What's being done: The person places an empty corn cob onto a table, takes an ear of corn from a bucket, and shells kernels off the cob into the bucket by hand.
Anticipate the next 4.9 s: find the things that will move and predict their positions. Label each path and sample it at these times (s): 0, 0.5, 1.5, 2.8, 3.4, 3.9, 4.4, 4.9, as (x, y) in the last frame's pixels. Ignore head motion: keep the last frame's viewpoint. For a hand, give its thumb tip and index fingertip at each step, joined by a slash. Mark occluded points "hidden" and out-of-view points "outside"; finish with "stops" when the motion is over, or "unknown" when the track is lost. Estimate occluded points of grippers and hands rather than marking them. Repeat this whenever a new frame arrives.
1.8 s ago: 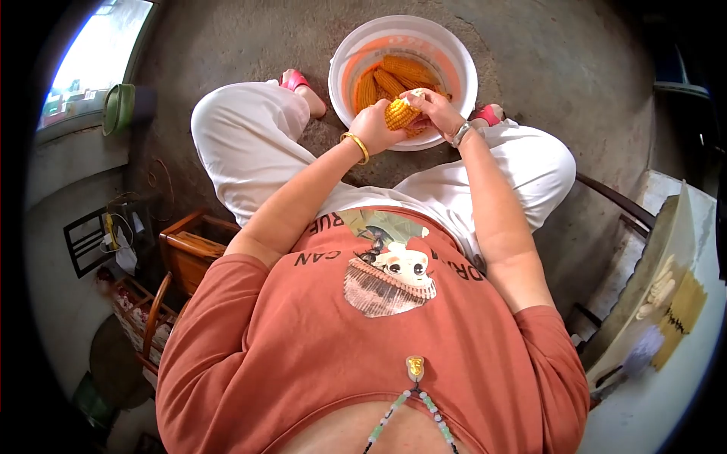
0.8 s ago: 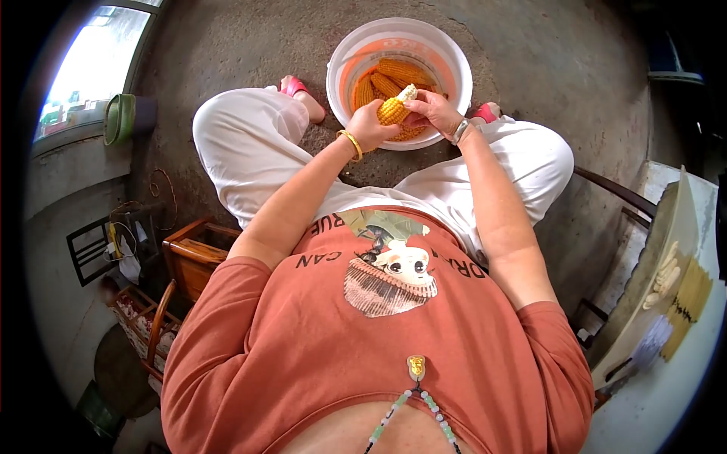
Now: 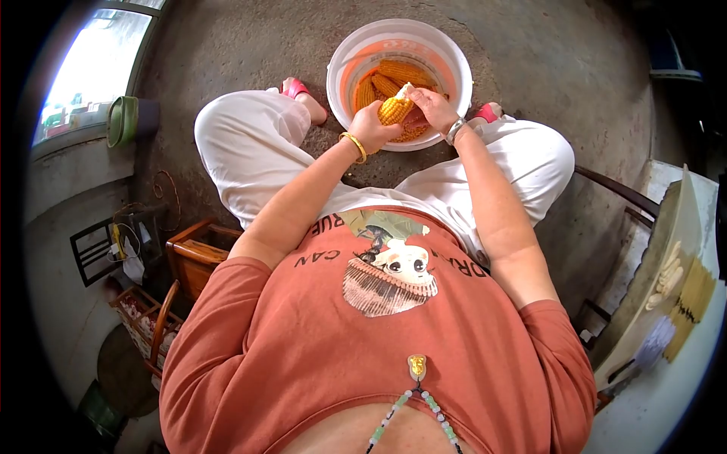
left hand: (400, 128)/(387, 115) (402, 131)/(387, 116) (404, 128)/(386, 114) (395, 126)/(394, 121) (401, 131)/(399, 122) stops

